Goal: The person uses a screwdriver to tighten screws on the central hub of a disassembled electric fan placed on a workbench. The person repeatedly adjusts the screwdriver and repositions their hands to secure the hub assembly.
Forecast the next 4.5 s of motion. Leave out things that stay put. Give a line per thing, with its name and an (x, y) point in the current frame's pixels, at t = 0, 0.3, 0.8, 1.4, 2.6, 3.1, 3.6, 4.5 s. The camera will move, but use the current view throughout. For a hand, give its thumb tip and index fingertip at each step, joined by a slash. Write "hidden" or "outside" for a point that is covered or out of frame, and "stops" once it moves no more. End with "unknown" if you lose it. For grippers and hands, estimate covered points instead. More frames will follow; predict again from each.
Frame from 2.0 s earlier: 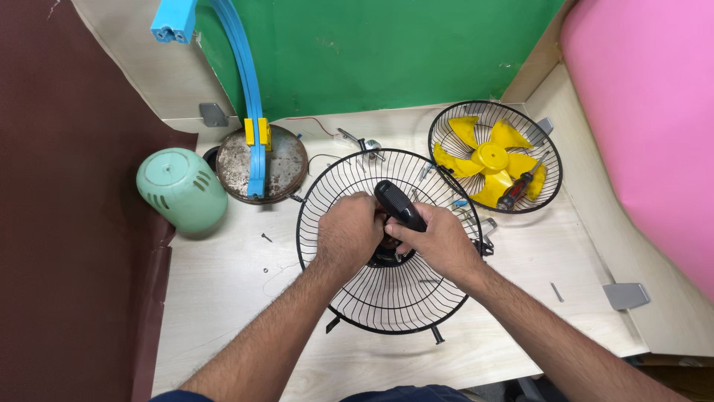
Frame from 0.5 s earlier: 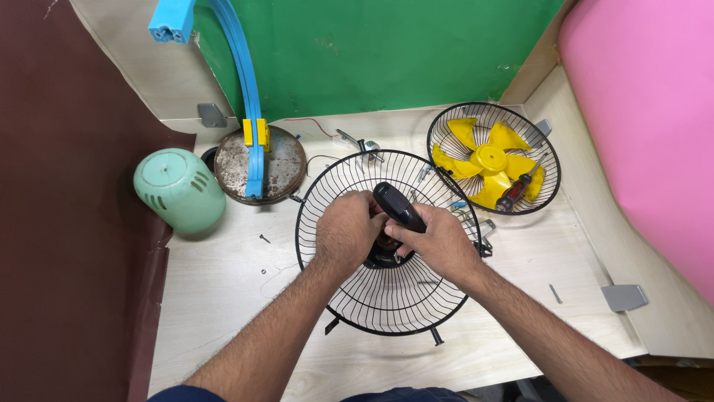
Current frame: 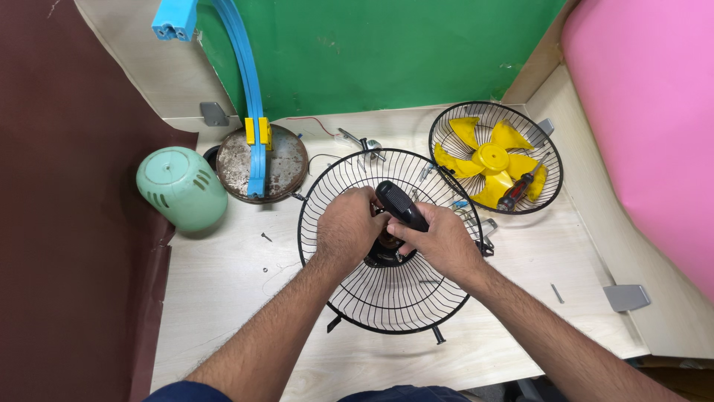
black-handled screwdriver: (415, 219) (414, 219) (414, 219) (414, 220) (414, 220) (440, 196) (403, 197) (430, 162)
left hand: (386, 217)/(373, 212) (382, 214)/(375, 213) (382, 216)/(374, 218) (382, 220)/(376, 220) (382, 219)/(377, 218) (382, 221)/(374, 222) (387, 243)/(364, 205) (390, 262)/(374, 214)
right hand: (393, 229)/(398, 231) (393, 229)/(397, 233) (392, 229)/(398, 232) (392, 230)/(397, 232) (392, 232)/(398, 232) (414, 204)/(417, 207) (387, 212)/(393, 211) (409, 157)/(409, 150)

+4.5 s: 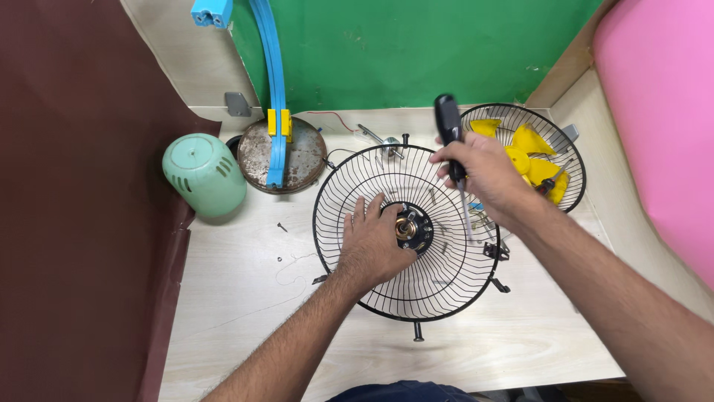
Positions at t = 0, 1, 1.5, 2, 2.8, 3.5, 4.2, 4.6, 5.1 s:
black-handled screwdriver: (455, 160) (434, 147) (435, 152) (428, 155) (427, 158) (427, 167) (453, 168) (431, 208) (431, 204)
left hand: (408, 258)/(393, 209) (412, 260)/(395, 207) (410, 260)/(389, 204) (411, 262)/(393, 207) (408, 265)/(393, 209) (409, 264)/(394, 210) (401, 265)/(405, 211) (398, 255)/(402, 232) (398, 243)/(382, 245)
right hand: (435, 153)/(435, 147) (424, 159)/(429, 137) (413, 173)/(427, 163) (412, 179)/(433, 163) (415, 183)/(410, 166) (410, 190)/(432, 180) (428, 183)/(439, 189) (421, 222)/(427, 218) (426, 219)/(431, 217)

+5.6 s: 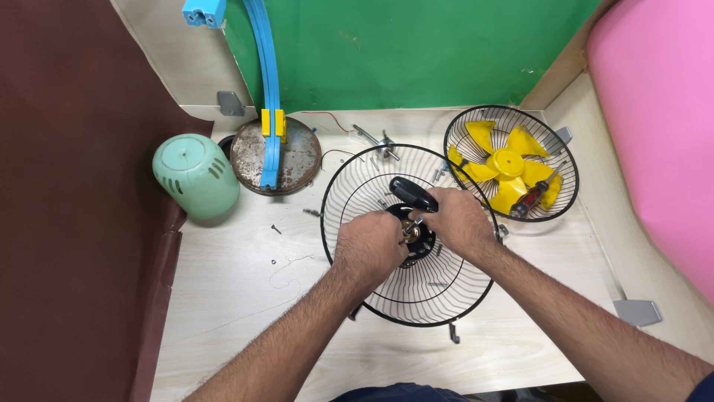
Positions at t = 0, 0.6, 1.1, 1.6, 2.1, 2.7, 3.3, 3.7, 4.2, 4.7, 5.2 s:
black-handled screwdriver: (426, 203) (419, 207) (421, 209) (443, 184) (467, 157) (447, 156) (440, 151) (439, 162) (460, 161) (421, 199) (418, 203)
left hand: (400, 251)/(384, 249) (410, 259)/(396, 260) (405, 261)/(398, 257) (412, 263)/(404, 215) (423, 271)/(406, 214) (423, 270)/(409, 222) (423, 269)/(411, 217) (423, 269)/(412, 216) (423, 270)/(404, 206) (420, 269)/(398, 203) (417, 270)/(396, 205)
right hand: (417, 217)/(422, 214) (409, 219)/(411, 217) (414, 222)/(414, 220) (420, 190)/(424, 191) (452, 152)/(470, 148) (435, 161)/(444, 153) (416, 169)/(431, 163) (424, 184)/(439, 179) (440, 178)/(443, 181) (409, 212)/(425, 214) (419, 216)/(428, 216)

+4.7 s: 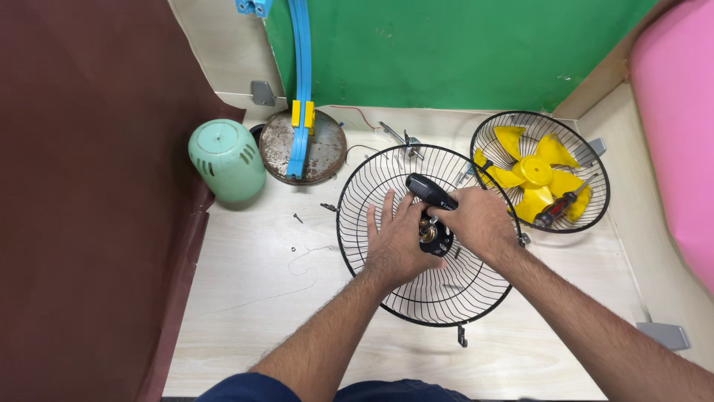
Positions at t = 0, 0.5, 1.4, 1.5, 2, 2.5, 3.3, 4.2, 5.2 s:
black-handled screwdriver: (446, 202) (443, 205) (457, 214) (458, 215) (457, 216) (457, 217) (458, 196) (467, 189) (472, 194)
left hand: (440, 271)/(422, 203) (437, 272)/(420, 205) (441, 256)/(435, 216) (440, 255)/(435, 217) (441, 256)/(437, 217) (421, 239)/(405, 237) (428, 254)/(422, 246) (439, 254)/(428, 250) (435, 260)/(428, 219)
right hand: (433, 214)/(449, 217) (443, 219)/(451, 220) (448, 227)/(450, 227) (446, 226)/(448, 227) (448, 222)/(450, 235) (434, 228)/(441, 232) (452, 208)/(449, 204) (449, 207)/(448, 187) (452, 219)/(456, 205)

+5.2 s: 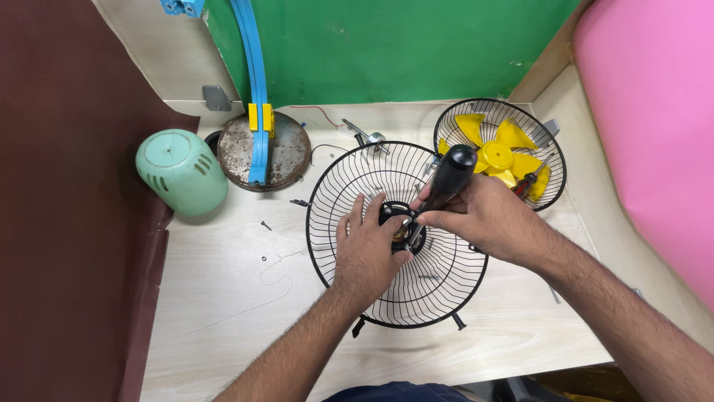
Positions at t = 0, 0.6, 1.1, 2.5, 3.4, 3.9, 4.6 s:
black-handled screwdriver: (440, 193) (443, 197) (439, 200) (441, 201) (470, 207) (461, 201) (460, 200)
right hand: (422, 220)/(425, 204) (416, 228)/(425, 209) (428, 224)/(428, 206) (418, 222)/(421, 202) (444, 222)/(450, 211) (446, 219)/(443, 206) (445, 220)/(443, 204)

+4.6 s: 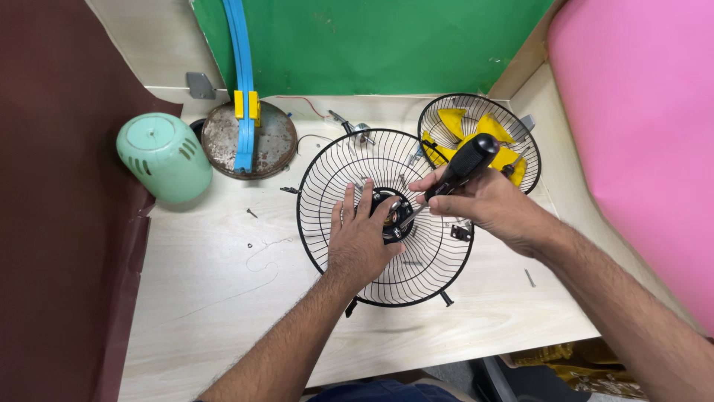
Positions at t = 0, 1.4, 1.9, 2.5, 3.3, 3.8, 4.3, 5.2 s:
black-handled screwdriver: (445, 184) (432, 178) (431, 187) (435, 180) (429, 182) (444, 184) stops
right hand: (432, 203)/(429, 188) (415, 199)/(430, 182) (415, 211)/(410, 191) (416, 207)/(428, 188) (416, 209)/(420, 189) (424, 206)/(424, 189) (431, 204)/(426, 184) (433, 210)/(425, 190)

